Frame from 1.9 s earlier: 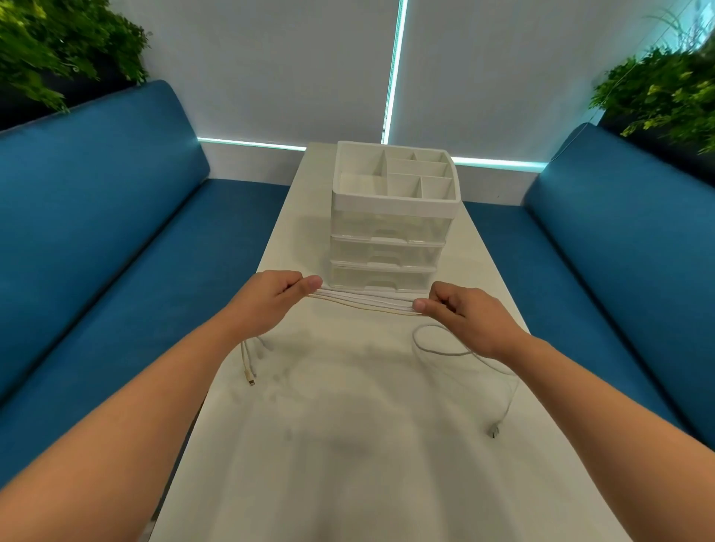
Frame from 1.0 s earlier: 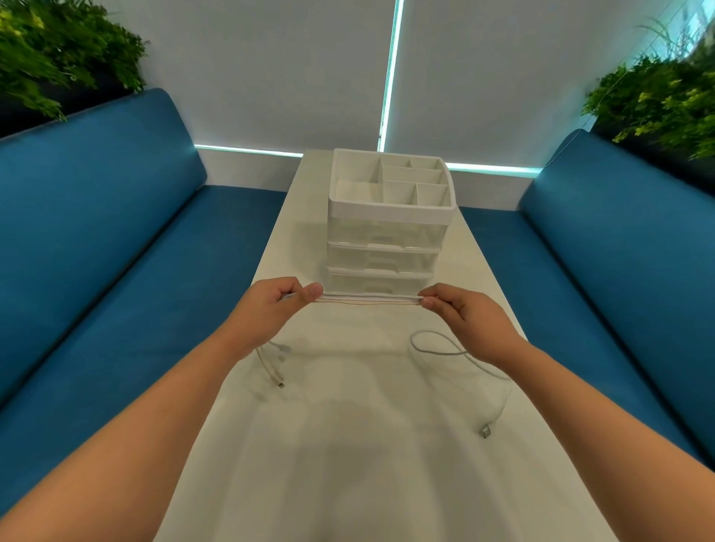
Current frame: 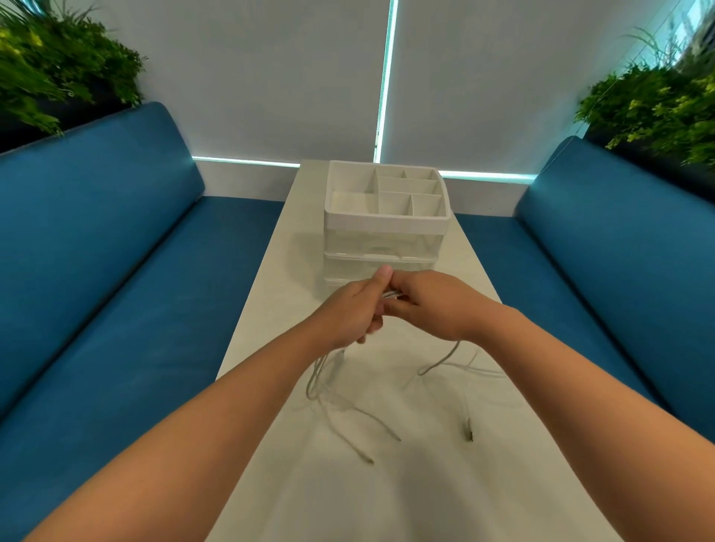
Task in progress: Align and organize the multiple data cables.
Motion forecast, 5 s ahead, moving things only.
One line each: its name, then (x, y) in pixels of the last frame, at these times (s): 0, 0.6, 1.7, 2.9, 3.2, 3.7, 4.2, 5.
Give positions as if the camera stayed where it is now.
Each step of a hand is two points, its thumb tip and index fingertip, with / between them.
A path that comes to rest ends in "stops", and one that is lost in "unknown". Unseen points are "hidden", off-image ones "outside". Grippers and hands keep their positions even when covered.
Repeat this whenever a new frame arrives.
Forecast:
bundle of white data cables: (390, 295) (378, 264) (370, 315) (376, 323) (364, 339) (371, 334) (372, 326) (369, 327)
left hand: (388, 264)/(392, 314) (374, 242)/(360, 290) (342, 295)/(315, 326) (332, 304)/(329, 332) (359, 318)/(358, 342) (337, 329)/(342, 338) (336, 316)/(334, 319) (320, 307)/(323, 319)
right hand: (376, 301)/(375, 304) (385, 260)/(413, 281) (399, 309)/(444, 325) (430, 333)/(415, 326) (368, 350)/(360, 329) (401, 331)/(403, 345) (407, 332)/(433, 337) (418, 330)/(435, 352)

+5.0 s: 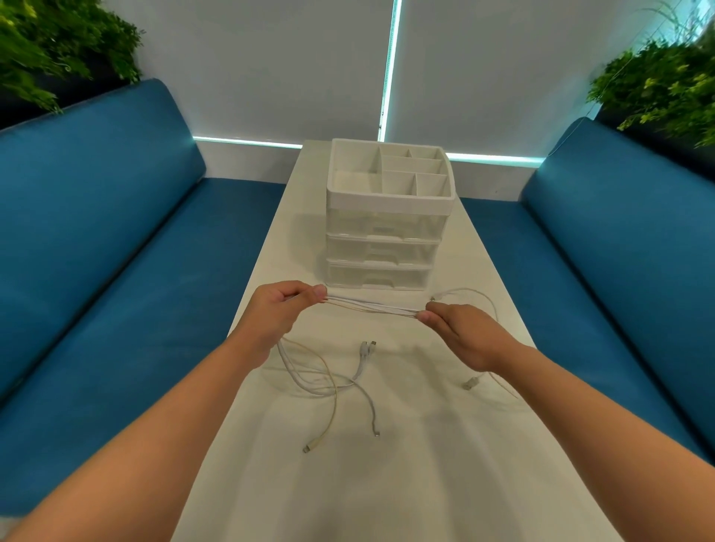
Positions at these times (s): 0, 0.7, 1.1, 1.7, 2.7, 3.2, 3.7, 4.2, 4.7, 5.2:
bundle of white data cables: (371, 306) (371, 281) (357, 287) (398, 266) (358, 299) (354, 303) (346, 314) (353, 316) (360, 316) (360, 307)
left hand: (322, 285)/(325, 297) (354, 265)/(356, 279) (318, 279)/(320, 299) (405, 226)/(402, 260) (336, 272)/(298, 303) (346, 273)/(325, 313) (344, 281)/(323, 318) (354, 284)/(326, 320) (338, 285)/(310, 319) (331, 276)/(293, 303)
right hand: (420, 309)/(436, 331) (367, 298)/(378, 305) (396, 280)/(423, 300) (385, 267)/(387, 281) (407, 296)/(428, 324) (390, 315)/(386, 311) (364, 311)/(365, 329) (368, 321)/(371, 329) (402, 327)/(411, 337) (420, 318)/(412, 334)

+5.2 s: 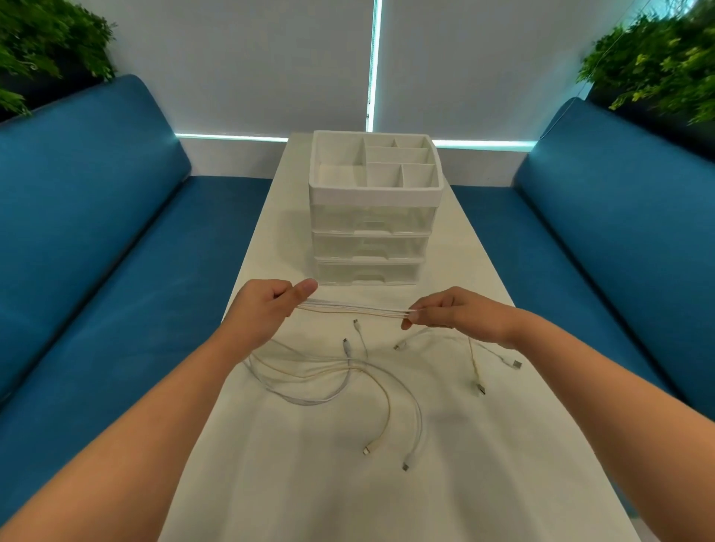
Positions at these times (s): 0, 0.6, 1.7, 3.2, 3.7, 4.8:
bundle of white data cables: (346, 308) (359, 300) (341, 287) (326, 285) (289, 293) (349, 282)
left hand: (315, 277)/(275, 308) (329, 274)/(294, 306) (334, 257)/(306, 292) (275, 261)/(266, 302) (391, 218)/(385, 238) (340, 246)/(337, 292)
right hand: (410, 317)/(402, 334) (419, 300)/(427, 317) (358, 287)/(382, 305) (402, 277)/(418, 297) (372, 270)/(380, 286) (366, 277)/(379, 291)

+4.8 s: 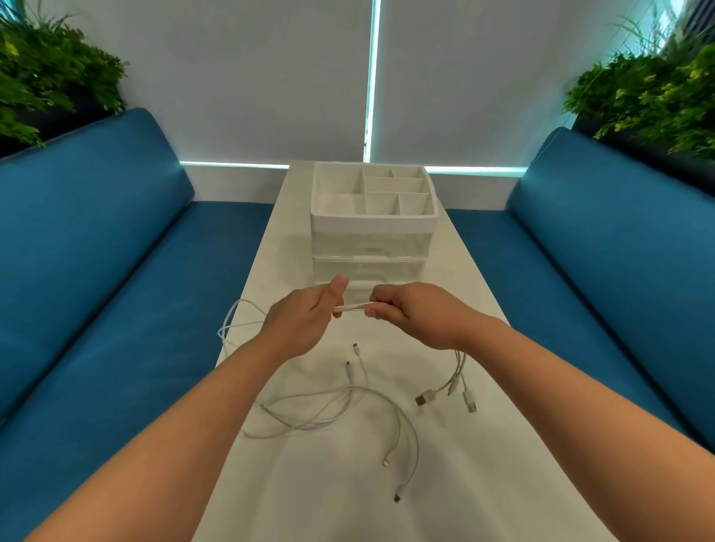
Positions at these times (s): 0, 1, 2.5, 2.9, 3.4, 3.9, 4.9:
bundle of white data cables: (350, 307) (345, 293) (356, 289) (358, 293) (361, 295) (360, 296) (376, 298)
left hand: (341, 274)/(338, 317) (320, 252)/(309, 301) (317, 253)/(297, 298) (322, 253)/(303, 298) (329, 258)/(306, 306) (329, 255)/(309, 301) (378, 248)/(357, 302)
right hand: (366, 303)/(378, 316) (405, 317)/(394, 322) (433, 306)/(431, 320) (430, 318)/(437, 339) (441, 312)/(429, 312) (437, 318)/(439, 337) (388, 294)/(384, 259)

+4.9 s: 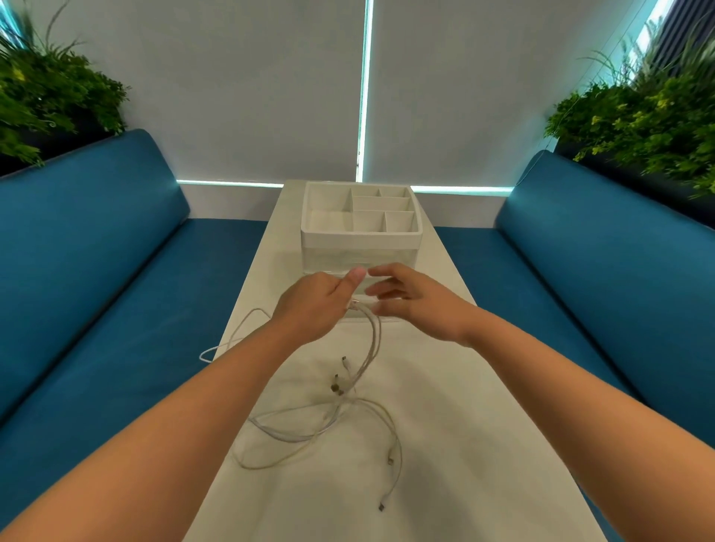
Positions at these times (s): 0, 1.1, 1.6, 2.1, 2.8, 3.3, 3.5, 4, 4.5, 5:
bundle of white data cables: (360, 310) (383, 278) (372, 274) (386, 269) (390, 268) (390, 279) (395, 284) (375, 309) (397, 315) (420, 312)
left hand: (361, 262)/(342, 313) (355, 272)/(339, 298) (396, 264)/(370, 290) (368, 266)/(338, 295) (359, 258)/(346, 287) (354, 267)/(344, 295) (360, 277)/(341, 306) (376, 292)/(383, 310) (386, 321)/(390, 343) (409, 306)/(415, 329)
right hand: (371, 305)/(367, 273) (433, 284)/(417, 299) (368, 266)/(373, 280) (404, 253)/(406, 277) (429, 260)/(426, 274) (428, 269)/(425, 285) (439, 270)/(433, 289) (369, 265)/(365, 285) (401, 285)/(426, 320) (423, 283)/(410, 285)

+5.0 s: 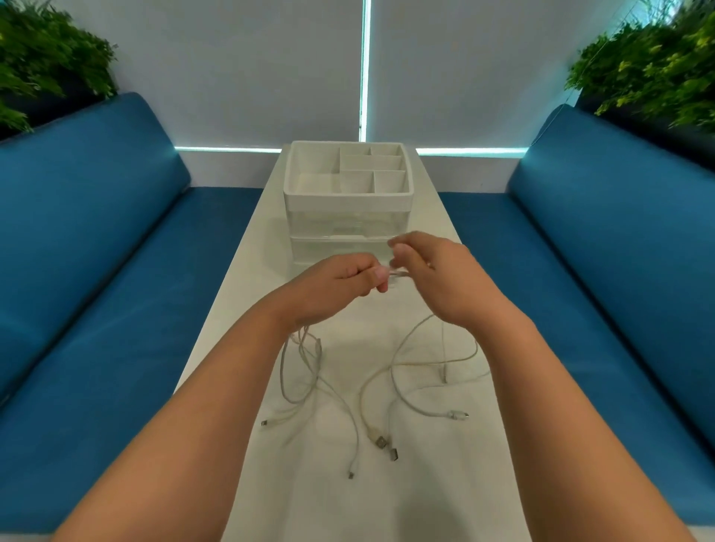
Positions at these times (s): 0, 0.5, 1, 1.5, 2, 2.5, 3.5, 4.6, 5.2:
bundle of white data cables: (395, 274) (399, 255) (385, 274) (410, 268) (488, 291) (375, 327) (308, 240) (314, 206) (328, 222)
left hand: (383, 268)/(389, 291) (364, 256)/(351, 290) (392, 245)/(391, 278) (367, 275)/(363, 305) (336, 270)/(339, 293) (311, 238)/(286, 275) (269, 235)/(272, 262) (290, 195)/(301, 224) (266, 220)/(255, 247)
right hand: (399, 243)/(388, 246) (428, 211)/(438, 261) (373, 217)/(384, 263) (438, 222)/(460, 265) (313, 245)/(336, 271) (286, 218)/(304, 262) (336, 228)/(380, 251) (289, 224)/(296, 214) (374, 223)/(388, 238)

